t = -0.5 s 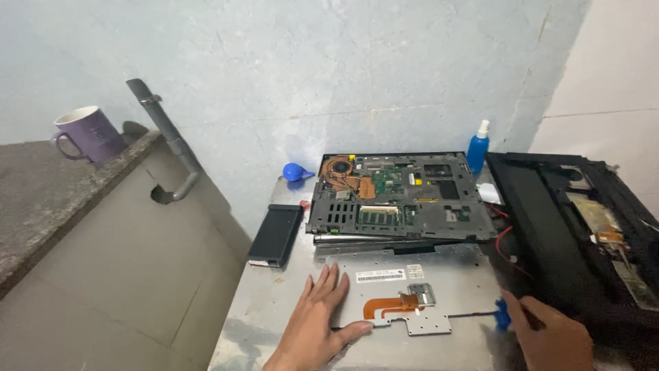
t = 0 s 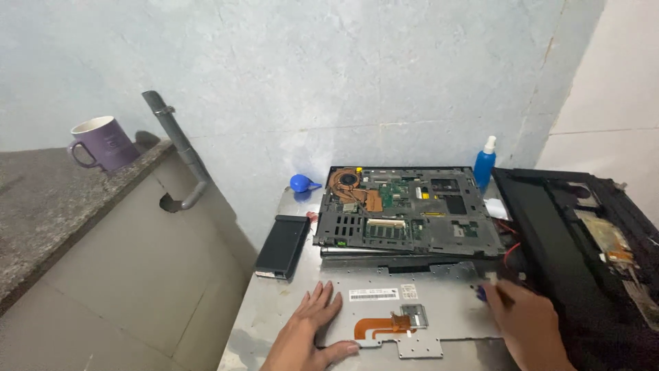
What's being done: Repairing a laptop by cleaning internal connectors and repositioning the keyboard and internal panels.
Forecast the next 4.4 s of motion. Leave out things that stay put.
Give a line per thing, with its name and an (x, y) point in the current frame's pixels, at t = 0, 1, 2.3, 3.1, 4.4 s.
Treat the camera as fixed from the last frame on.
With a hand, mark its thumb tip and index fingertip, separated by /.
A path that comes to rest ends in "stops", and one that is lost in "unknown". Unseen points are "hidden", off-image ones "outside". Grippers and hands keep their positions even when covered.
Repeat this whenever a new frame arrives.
silver-backed laptop keyboard with orange ribbon cable: (410, 307) (410, 307) (410, 307) (410, 307) (395, 313)
small cleaning brush with blue tip: (487, 295) (446, 268) (323, 273) (343, 362) (402, 341)
left hand: (357, 342)/(341, 288) (345, 349)/(341, 300) (344, 351)/(315, 324) (271, 298)/(277, 302) (416, 255)/(395, 285)
right hand: (484, 287)/(492, 299) (445, 266)/(459, 286) (313, 271)/(316, 281) (326, 358)/(337, 364) (384, 370)/outside

